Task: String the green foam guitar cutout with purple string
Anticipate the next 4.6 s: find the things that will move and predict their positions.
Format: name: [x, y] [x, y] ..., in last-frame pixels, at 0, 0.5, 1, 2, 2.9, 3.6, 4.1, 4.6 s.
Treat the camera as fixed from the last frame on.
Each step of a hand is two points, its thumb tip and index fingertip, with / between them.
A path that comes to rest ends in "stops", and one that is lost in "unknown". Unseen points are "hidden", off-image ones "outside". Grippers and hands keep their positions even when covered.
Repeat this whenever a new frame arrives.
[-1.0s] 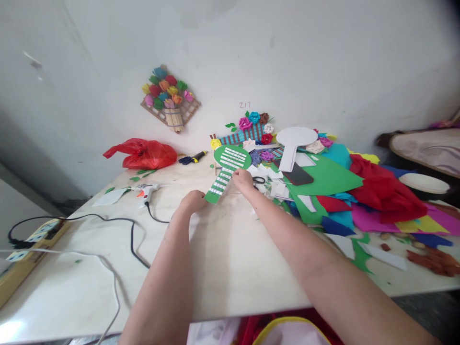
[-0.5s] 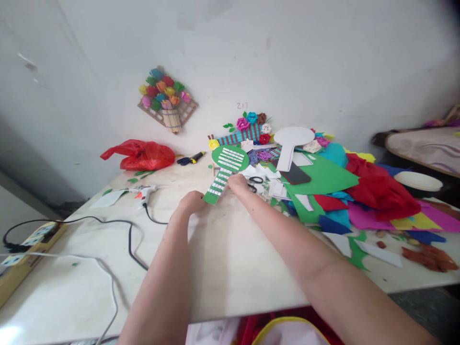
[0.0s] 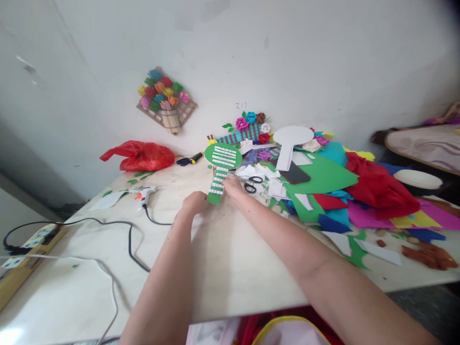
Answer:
green foam guitar cutout with white backing: [221, 167] [227, 165] [237, 156] [239, 155] [241, 161] [241, 160] [235, 158] [230, 153]
left hand: [211, 203]/[208, 205] [216, 203]/[213, 204] [224, 202]/[221, 203] [222, 201]/[220, 203] [221, 201]/[221, 201] [224, 201]/[222, 203] [226, 197]/[223, 199] [227, 200]/[226, 205]
right hand: [222, 181]/[220, 179] [230, 171]/[227, 174] [250, 163]/[230, 164] [247, 163]/[231, 164] [250, 165]/[235, 165] [249, 163]/[235, 163] [245, 163]/[238, 165] [227, 165]/[226, 168]

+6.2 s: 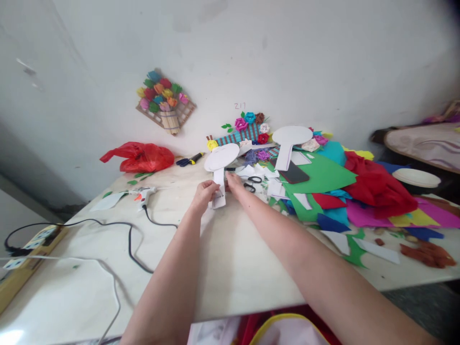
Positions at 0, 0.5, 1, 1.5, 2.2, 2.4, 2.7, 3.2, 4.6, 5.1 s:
left hand: [220, 185]/[214, 190] [219, 183]/[215, 189] [219, 184]/[215, 190] [216, 182]/[209, 181] [209, 181]/[203, 179] [208, 182]/[202, 178] [206, 179]/[201, 175] [213, 183]/[212, 175] [213, 193]/[212, 194] [216, 195]/[214, 196]

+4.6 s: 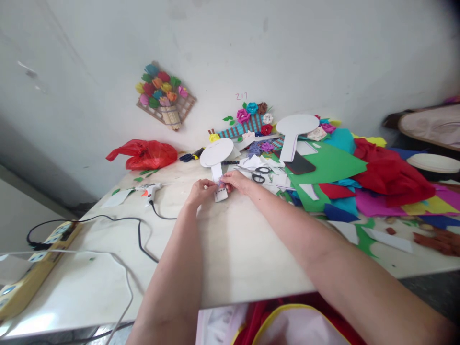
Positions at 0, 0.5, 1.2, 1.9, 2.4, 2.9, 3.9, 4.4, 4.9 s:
left hand: [217, 186]/[216, 188] [220, 188]/[218, 190] [219, 191]/[218, 192] [222, 196]/[222, 196] [223, 197]/[224, 197] [221, 192]/[222, 194] [220, 189]/[220, 186] [218, 188]/[217, 185] [214, 184]/[217, 183]
right hand: [220, 180]/[221, 182] [220, 183]/[222, 182] [222, 179]/[223, 184] [221, 188]/[222, 185] [220, 190]/[223, 186] [224, 188]/[222, 186] [220, 184]/[219, 184] stops

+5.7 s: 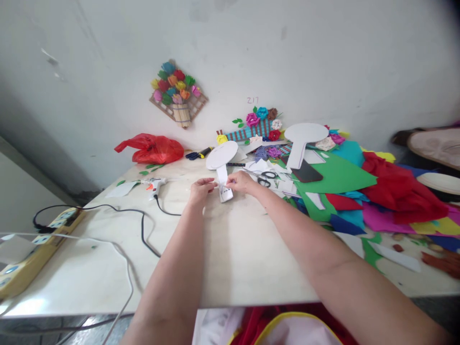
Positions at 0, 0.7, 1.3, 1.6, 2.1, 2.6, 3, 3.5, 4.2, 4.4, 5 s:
purple string: [222, 188] [221, 187] [222, 185] [220, 185] [216, 181] [219, 183] [220, 186] [220, 189] [224, 192] [224, 188] [222, 187]
left hand: [218, 184]/[214, 180] [214, 175]/[214, 181] [222, 178]/[220, 183] [213, 175]/[213, 180] [207, 173]/[203, 181] [207, 174]/[203, 180] [207, 172]/[205, 177] [211, 176]/[205, 181] [224, 179]/[221, 184] [227, 183]/[227, 183] [222, 178]/[220, 183]
right hand: [226, 186]/[227, 186] [224, 184]/[224, 188] [223, 182]/[227, 188] [230, 181]/[234, 185] [226, 176]/[226, 179] [223, 176]/[228, 181] [226, 178]/[230, 183] [227, 180]/[232, 183] [228, 170]/[232, 175] [226, 166]/[228, 172] [228, 177]/[225, 175]

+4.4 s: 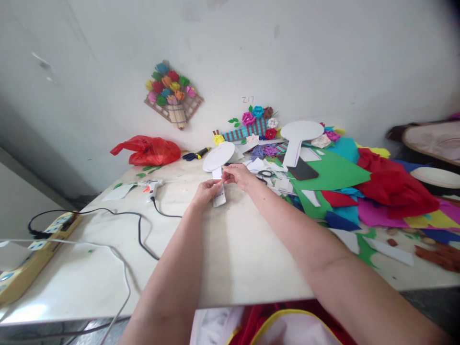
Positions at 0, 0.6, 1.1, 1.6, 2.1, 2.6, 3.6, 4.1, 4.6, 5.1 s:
purple string: [221, 188] [218, 187] [215, 190] [212, 191] [212, 194] [212, 195] [214, 195] [213, 194] [212, 192] [216, 190]
left hand: [224, 183]/[224, 183] [219, 178]/[217, 184] [217, 177]/[215, 181] [213, 178]/[209, 182] [210, 183]/[205, 184] [210, 183]/[202, 185] [208, 181]/[208, 177] [206, 181]/[205, 177] [203, 179]/[200, 180] [212, 178]/[211, 180]
right hand: [222, 166]/[224, 172] [224, 177]/[222, 175] [215, 189]/[216, 188] [213, 189]/[215, 190] [216, 193]/[213, 191] [215, 196]/[213, 196] [217, 196]/[217, 198] [213, 193]/[216, 198] [216, 191]/[218, 193] [217, 190]/[219, 188]

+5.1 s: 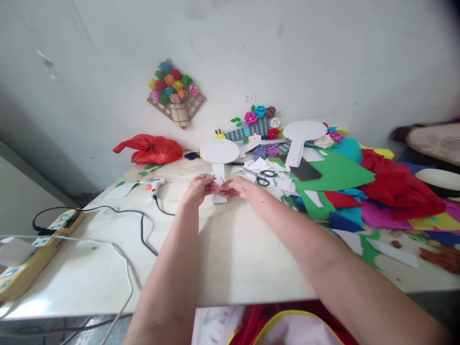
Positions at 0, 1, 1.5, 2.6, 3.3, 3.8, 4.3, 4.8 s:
purple string: [218, 189] [212, 202] [216, 194] [216, 193] [215, 199] [216, 198] stops
left hand: [214, 177]/[213, 179] [191, 174]/[192, 177] [216, 189]/[213, 180] [220, 192]/[216, 192] [218, 192]/[216, 192] [218, 191]/[215, 191] [220, 189]/[218, 190] [220, 190]/[218, 186]

